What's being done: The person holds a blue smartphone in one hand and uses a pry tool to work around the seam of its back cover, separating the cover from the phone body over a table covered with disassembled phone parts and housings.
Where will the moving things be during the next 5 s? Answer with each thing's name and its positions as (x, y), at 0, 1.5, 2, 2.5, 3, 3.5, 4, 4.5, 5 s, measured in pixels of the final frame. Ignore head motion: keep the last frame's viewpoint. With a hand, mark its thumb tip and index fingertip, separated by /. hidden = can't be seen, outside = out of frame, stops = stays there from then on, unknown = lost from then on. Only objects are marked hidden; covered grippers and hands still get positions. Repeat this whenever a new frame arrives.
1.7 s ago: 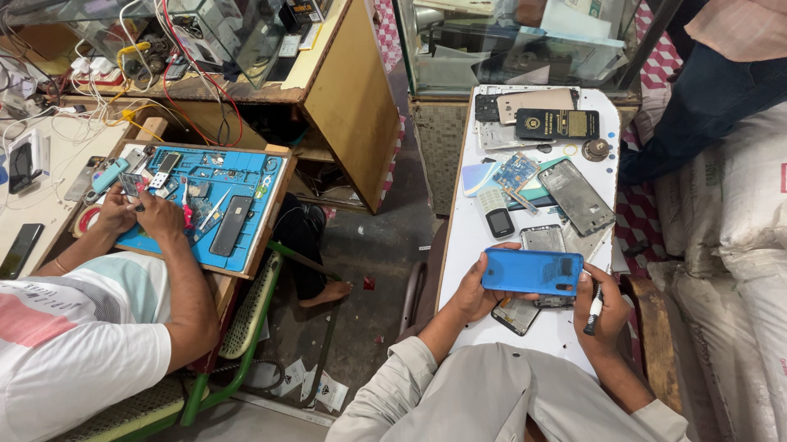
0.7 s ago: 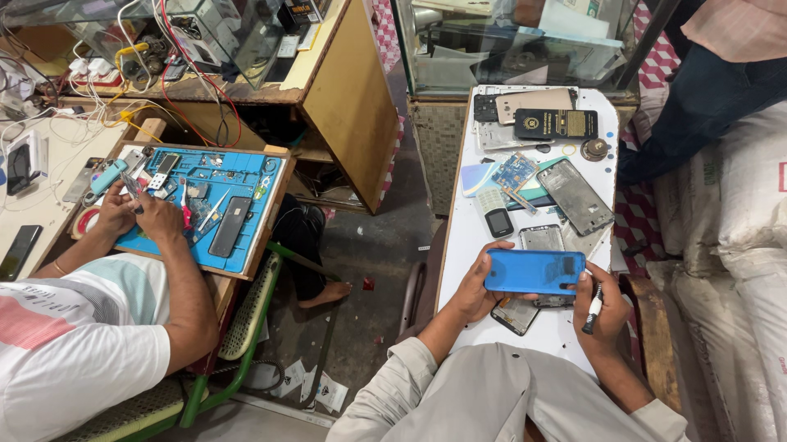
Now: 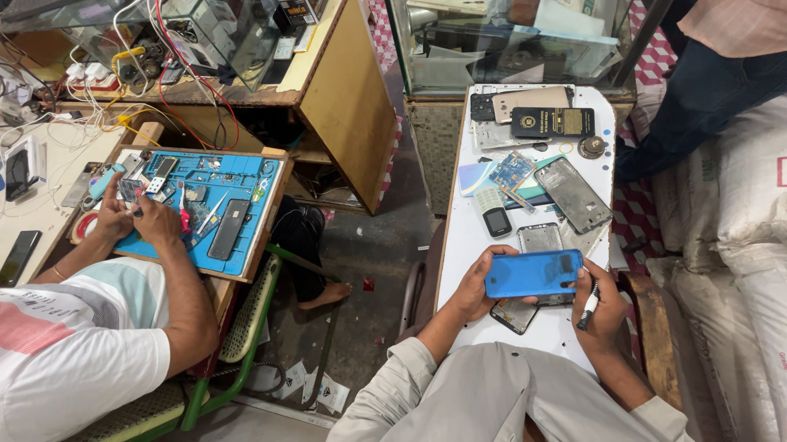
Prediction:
white-handled pry tool: (592, 303) (607, 306) (607, 309) (607, 309) (598, 310) (565, 314) (575, 308) stops
right hand: (578, 269)/(581, 257) (598, 275)/(597, 266) (597, 276)/(580, 270) (598, 277)/(580, 268) (587, 279)/(565, 273) (550, 289)/(552, 283) (556, 283)/(564, 277) (557, 285)/(563, 278) (555, 288)/(559, 285)

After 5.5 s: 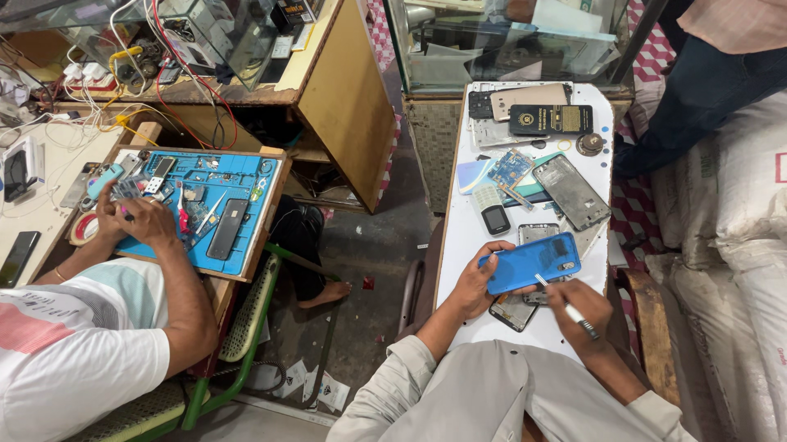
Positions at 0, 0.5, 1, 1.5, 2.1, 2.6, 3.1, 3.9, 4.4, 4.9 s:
white-handled pry tool: (571, 311) (580, 308) (575, 309) (572, 307) (560, 314) (581, 304) (563, 311) (576, 307) (555, 315) (568, 311)
right hand: (549, 288)/(554, 290) (562, 282)/(563, 285) (556, 284)/(558, 287) (555, 282)/(560, 290) (541, 295)/(546, 295) (566, 277)/(567, 279) (544, 290)/(549, 289) (560, 279)/(561, 282) (535, 295)/(542, 295) (550, 286)/(553, 288)

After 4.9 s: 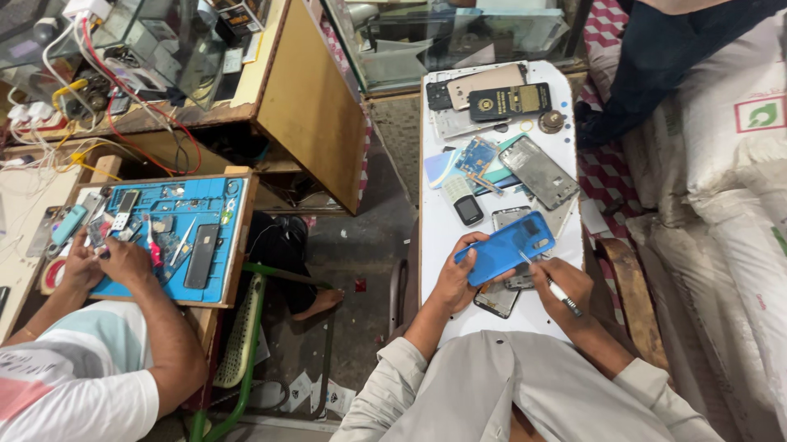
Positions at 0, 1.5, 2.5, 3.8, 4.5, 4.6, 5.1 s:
blue smartphone back cover: (505, 248) (485, 257) (494, 264) (495, 264) stops
white-handled pry tool: (553, 287) (554, 316) (532, 303) (550, 294) (541, 299) (552, 293) (537, 293)
left hand: (471, 246)/(488, 236) (447, 258)/(458, 248) (459, 260)/(471, 253) (461, 259)/(473, 252) (465, 257)/(476, 249) stops
right hand: (533, 265)/(537, 267) (546, 302)/(544, 288) (520, 284)/(528, 282) (532, 277)/(536, 274) (529, 282)/(533, 278) (538, 274)/(541, 268) (524, 279)/(529, 265)

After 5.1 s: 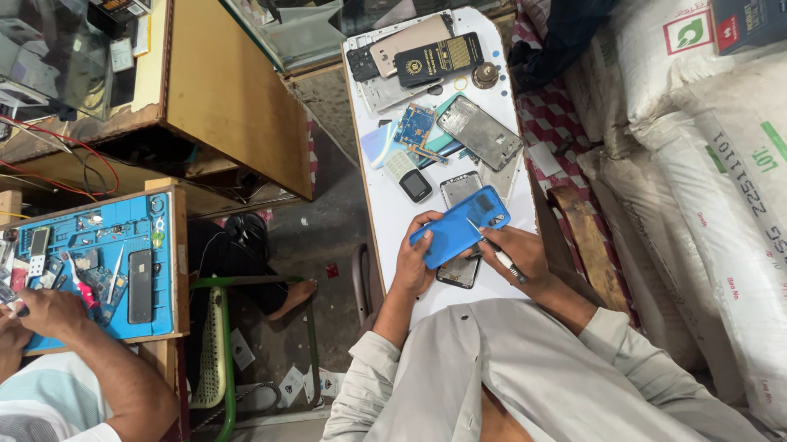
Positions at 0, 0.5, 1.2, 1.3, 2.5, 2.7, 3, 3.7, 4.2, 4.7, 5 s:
white-handled pry tool: (499, 254) (509, 241) (504, 244) (496, 249) (524, 235) (516, 241) (517, 242) (518, 241) (522, 239) stops
left hand: (429, 230)/(438, 217) (427, 234)/(435, 220) (430, 232)/(438, 217) (432, 233)/(438, 216) (442, 229)/(458, 204) (440, 229)/(457, 207) (442, 232)/(459, 209) (439, 233)/(458, 208) (437, 238)/(459, 203) (446, 244)/(458, 202) (436, 236)/(457, 201)
right hand: (486, 241)/(488, 228) (487, 233)/(493, 217) (484, 235)/(489, 217) (481, 241)/(484, 223) (505, 223)/(504, 205) (497, 228)/(497, 210) (500, 228)/(499, 208) (500, 227)/(499, 208) (501, 225)/(502, 206) stops

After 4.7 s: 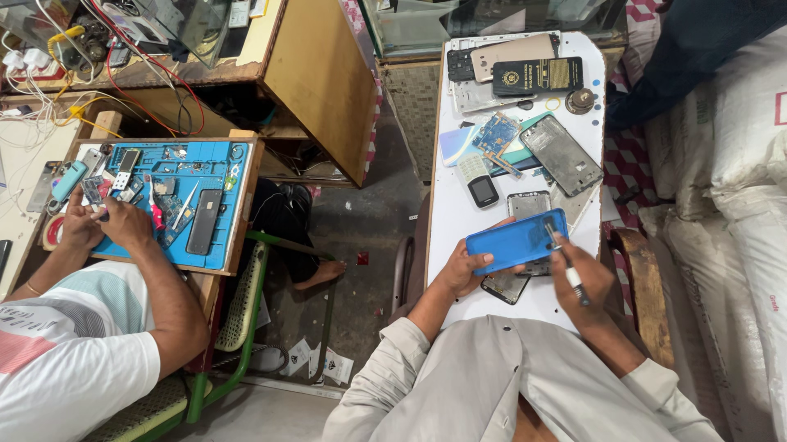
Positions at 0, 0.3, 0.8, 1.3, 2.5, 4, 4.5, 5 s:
blue smartphone back cover: (516, 242) (515, 241) (517, 244) (513, 235) (493, 231) stops
white-handled pry tool: (571, 271) (574, 271) (578, 274) (570, 276) (559, 287) (556, 284) (551, 288) (549, 288)
left hand: (493, 258)/(512, 222) (484, 248)/(511, 220) (482, 248)/(513, 223) (504, 269)/(514, 226) (515, 257)/(522, 227) (518, 250)/(522, 226) stops
right hand: (552, 253)/(556, 234) (557, 253)/(560, 234) (563, 251)/(570, 231) (554, 254)/(559, 232) (538, 269)/(538, 250) (534, 267)/(532, 260) stops

